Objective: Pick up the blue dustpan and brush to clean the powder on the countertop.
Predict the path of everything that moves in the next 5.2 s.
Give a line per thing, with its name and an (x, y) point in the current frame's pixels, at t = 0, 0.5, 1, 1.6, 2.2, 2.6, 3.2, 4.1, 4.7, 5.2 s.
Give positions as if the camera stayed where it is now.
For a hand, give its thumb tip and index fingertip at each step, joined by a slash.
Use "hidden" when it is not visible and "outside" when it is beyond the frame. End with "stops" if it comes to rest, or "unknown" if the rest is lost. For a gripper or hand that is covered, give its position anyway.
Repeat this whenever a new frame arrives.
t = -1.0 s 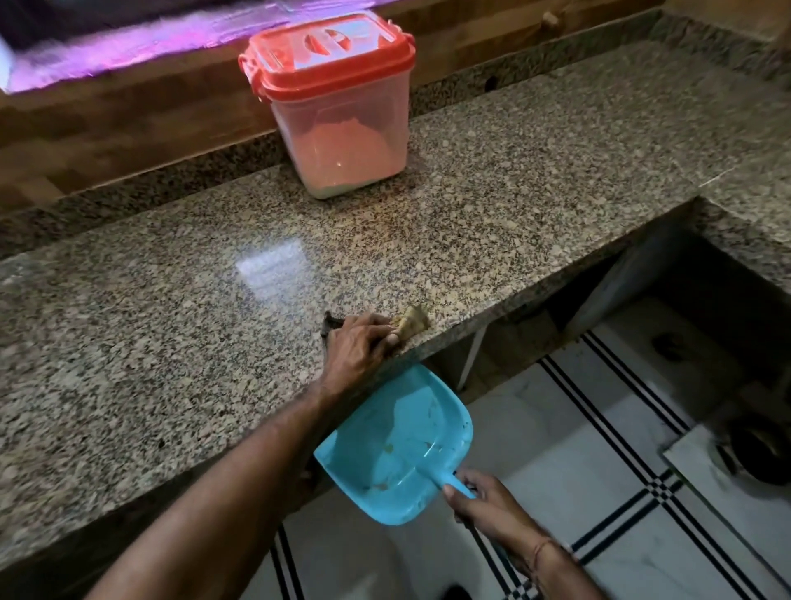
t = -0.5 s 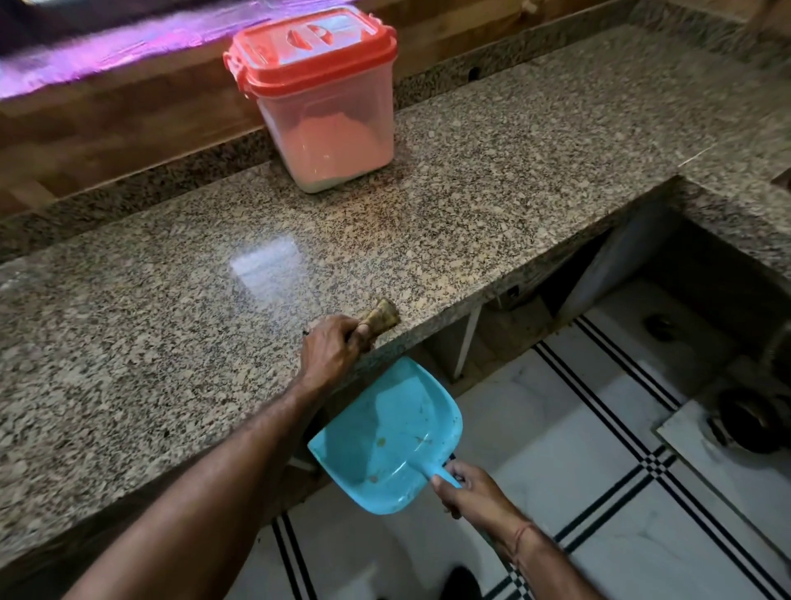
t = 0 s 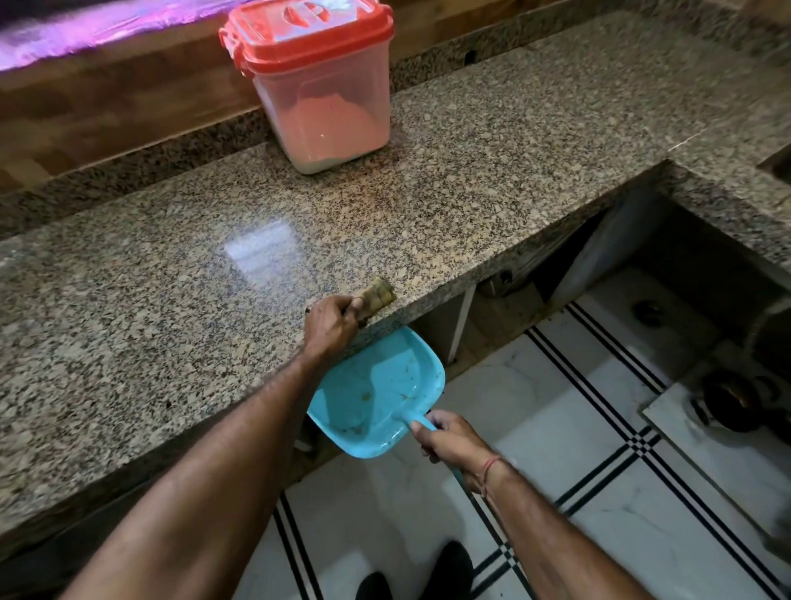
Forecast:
blue plastic dustpan: (378, 393) (378, 392) (380, 395) (386, 399) (377, 425) (257, 518) outside outside outside outside
stained yellowish cleaning cloth: (365, 304) (340, 292) (381, 294) (370, 332) (354, 371) (168, 507) outside outside outside outside
left hand: (359, 298)/(361, 317) (329, 296)/(338, 303) (372, 284)/(373, 302) (358, 322)/(364, 340) (341, 370)/(348, 373) (140, 519)/(172, 518) outside outside outside outside
right hand: (408, 422)/(416, 433) (413, 423)/(416, 433) (411, 425)/(413, 433) (415, 431)/(420, 441) (406, 457)/(416, 468) (297, 543)/(318, 544) outside outside outside outside

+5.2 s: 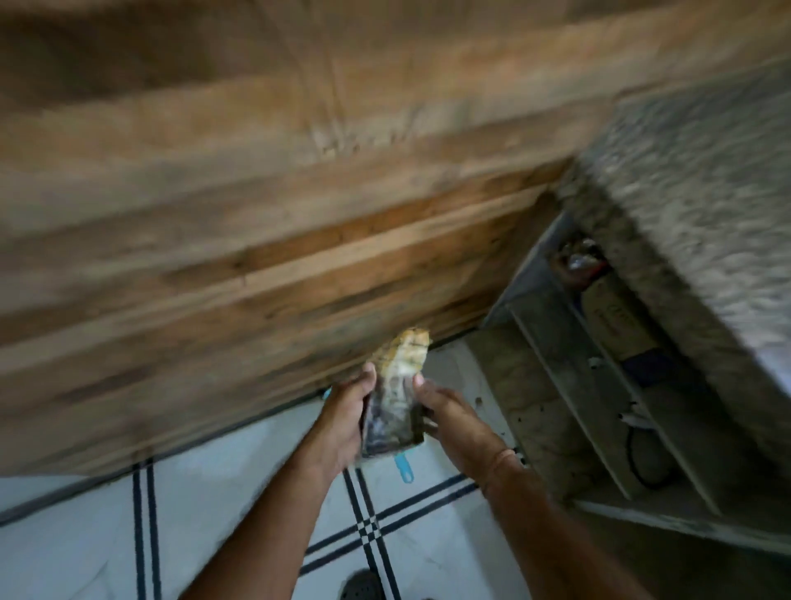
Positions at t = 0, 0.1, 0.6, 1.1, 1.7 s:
stained yellowish cleaning cloth: (394, 393) (428, 377) outside outside outside
left hand: (376, 365)/(402, 375) (417, 338)/(438, 350) outside outside outside
right hand: (411, 380)/(397, 384) (451, 363)/(439, 376) outside outside outside

